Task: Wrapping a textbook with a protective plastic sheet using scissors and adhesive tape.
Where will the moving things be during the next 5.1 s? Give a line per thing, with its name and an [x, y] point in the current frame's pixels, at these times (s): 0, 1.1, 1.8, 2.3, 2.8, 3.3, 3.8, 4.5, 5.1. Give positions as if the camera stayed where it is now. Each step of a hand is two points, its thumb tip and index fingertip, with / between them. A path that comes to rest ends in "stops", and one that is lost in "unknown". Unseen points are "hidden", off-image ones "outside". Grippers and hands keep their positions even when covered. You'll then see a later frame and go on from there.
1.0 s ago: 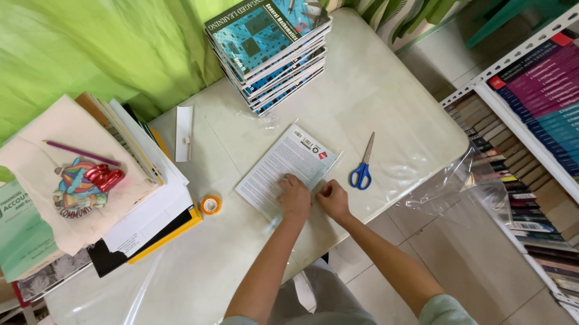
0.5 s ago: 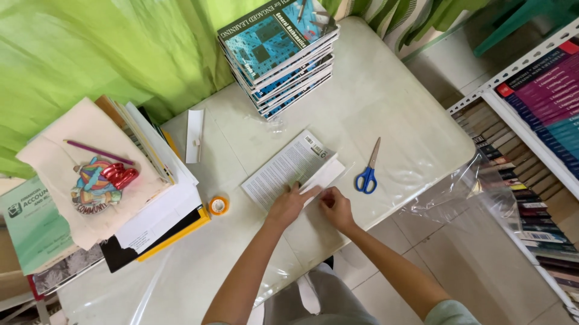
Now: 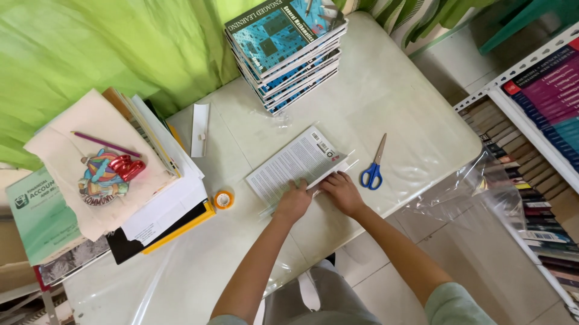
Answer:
plastic-covered textbook with pale back cover: [295, 169] [294, 171] [291, 196] [295, 204] [293, 202] [292, 203] [294, 202] [292, 203] [290, 205]
small piece of clear tape: hidden hidden hidden hidden [323, 262] [322, 267] [329, 250] [311, 225] hidden
left hand: [306, 196]/[305, 189] [301, 207]/[304, 197] [295, 232]/[294, 224] [293, 242]/[304, 228] [298, 238]/[302, 229] [297, 238]/[302, 231] [298, 237]/[303, 230] [301, 235]/[300, 230] [298, 250]/[304, 235]
right hand: [325, 192]/[321, 188] [319, 192]/[320, 186] [312, 223]/[316, 219] [313, 228]/[317, 226] [318, 263]/[324, 257] [324, 270]/[322, 266] [332, 247]/[332, 247] [321, 236]/[313, 226] [316, 234]/[314, 232]

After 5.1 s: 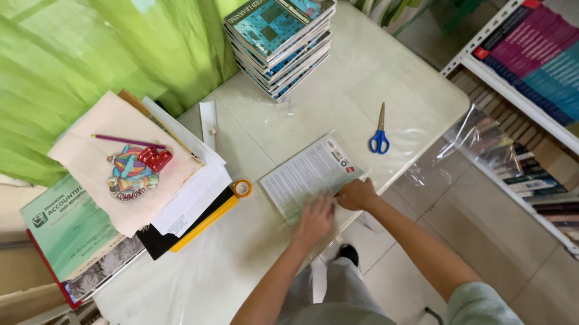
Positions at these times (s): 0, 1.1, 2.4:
left hand: [327, 216]/[329, 202] [324, 206]/[319, 191] [329, 198]/[323, 193]
right hand: [341, 199]/[337, 199] [348, 194]/[332, 186] [331, 195]/[337, 179]

